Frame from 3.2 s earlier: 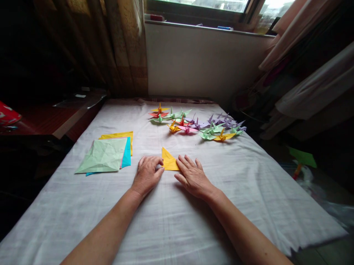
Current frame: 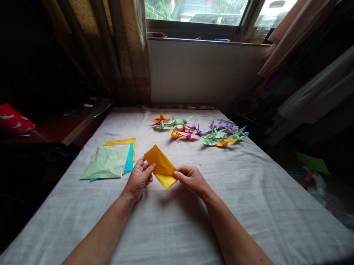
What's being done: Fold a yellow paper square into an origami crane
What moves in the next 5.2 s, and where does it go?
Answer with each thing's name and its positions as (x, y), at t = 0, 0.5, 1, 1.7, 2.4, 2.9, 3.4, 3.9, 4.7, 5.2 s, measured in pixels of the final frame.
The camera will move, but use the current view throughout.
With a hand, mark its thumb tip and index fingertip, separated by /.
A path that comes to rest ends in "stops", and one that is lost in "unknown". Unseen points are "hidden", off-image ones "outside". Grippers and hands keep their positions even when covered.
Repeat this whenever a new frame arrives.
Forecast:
yellow origami paper: (161, 166) (164, 168) (168, 167) (167, 170) stops
left hand: (158, 164)/(152, 156) (155, 168)/(160, 160) (157, 182)/(161, 184) (166, 190)/(169, 190) (153, 182)/(156, 181) (155, 179)/(160, 173) (167, 199)/(173, 185) (167, 199)/(172, 186) (167, 197)/(173, 187) (158, 197)/(164, 186)
right hand: (173, 173)/(172, 177) (173, 173)/(177, 178) (183, 160)/(181, 166) (182, 177)/(177, 173) (182, 188)/(183, 193) (183, 184)/(184, 188) (183, 183)/(184, 188) (182, 183)/(184, 189) (185, 185)/(186, 179) (190, 187)/(190, 183)

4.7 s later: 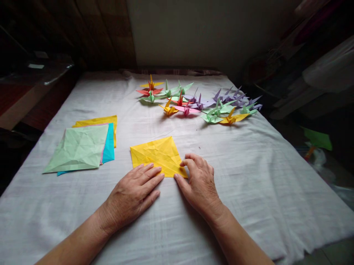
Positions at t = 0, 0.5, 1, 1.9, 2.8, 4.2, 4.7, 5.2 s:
yellow origami paper: (158, 156) (158, 158) (158, 159) (160, 160) (154, 155) (157, 164) stops
left hand: (157, 191)/(164, 177) (146, 190)/(154, 176) (131, 187)/(136, 177) (160, 177)/(161, 172) (149, 172)/(154, 170) (140, 184)/(141, 187) (141, 187)/(141, 187) (142, 187)/(150, 183)
right hand: (180, 174)/(181, 167) (186, 174)/(186, 170) (185, 174)/(186, 170) (205, 146)/(203, 147) (175, 150)/(169, 150) (169, 164)/(172, 168) (168, 162)/(173, 165) (169, 161)/(173, 163)

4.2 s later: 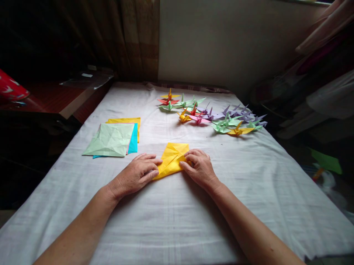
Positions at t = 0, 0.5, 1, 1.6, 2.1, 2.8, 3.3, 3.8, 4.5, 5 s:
left hand: (158, 173)/(158, 177) (157, 177)/(157, 177) (158, 176)/(165, 175) (158, 176)/(165, 175) (159, 177)/(165, 175) (156, 179)/(166, 177) (144, 181)/(160, 179) (143, 181)/(159, 181) (155, 170)/(167, 171) (157, 167)/(160, 168)
right hand: (182, 162)/(184, 165) (181, 160)/(185, 163) (181, 159)/(185, 161) (180, 161)/(182, 155) (179, 166)/(185, 148) (190, 161)/(196, 148) (190, 160)/(195, 149) (189, 159)/(189, 149) (188, 165)/(186, 168) (199, 171)/(198, 174)

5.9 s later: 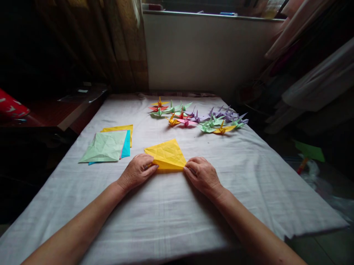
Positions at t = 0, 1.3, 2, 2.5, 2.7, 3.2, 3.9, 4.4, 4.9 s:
left hand: (157, 165)/(156, 168) (167, 179)/(172, 168) (167, 179)/(171, 168) (168, 178)/(173, 169) (168, 178)/(173, 168) (166, 178)/(172, 169) (149, 175)/(152, 170) (165, 174)/(165, 164) (169, 173)/(165, 162)
right hand: (185, 168)/(185, 171) (185, 165)/(188, 171) (186, 165)/(186, 168) (182, 166)/(184, 157) (177, 166)/(180, 153) (187, 167)/(190, 155) (186, 166)/(187, 159) (182, 173)/(178, 172) (188, 150)/(177, 140)

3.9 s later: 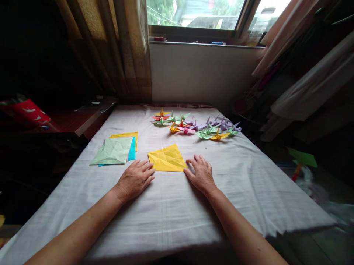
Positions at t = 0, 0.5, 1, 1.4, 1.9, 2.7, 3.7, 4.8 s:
yellow origami paper: (167, 159) (168, 160) (169, 161) (169, 164) (171, 166) (167, 163) stops
left hand: (152, 176)/(155, 172) (167, 175)/(167, 167) (170, 175)/(167, 165) (164, 173)/(164, 165) (164, 181)/(167, 176) (163, 181)/(162, 182) (165, 180)/(169, 177) (167, 180)/(173, 176)
right hand: (186, 169)/(187, 163) (182, 175)/(179, 174) (188, 154)/(177, 146) (185, 158)/(179, 157) (187, 171)/(182, 173) (172, 160)/(174, 161) (171, 160)/(174, 159) (170, 167)/(175, 162)

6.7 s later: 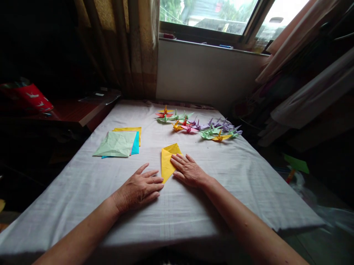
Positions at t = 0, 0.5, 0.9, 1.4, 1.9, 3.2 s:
left hand: (158, 193)/(164, 189) (159, 192)/(164, 189) (159, 191)/(164, 190) (156, 160)/(166, 154) (155, 158)/(157, 156) (167, 169)/(165, 159)

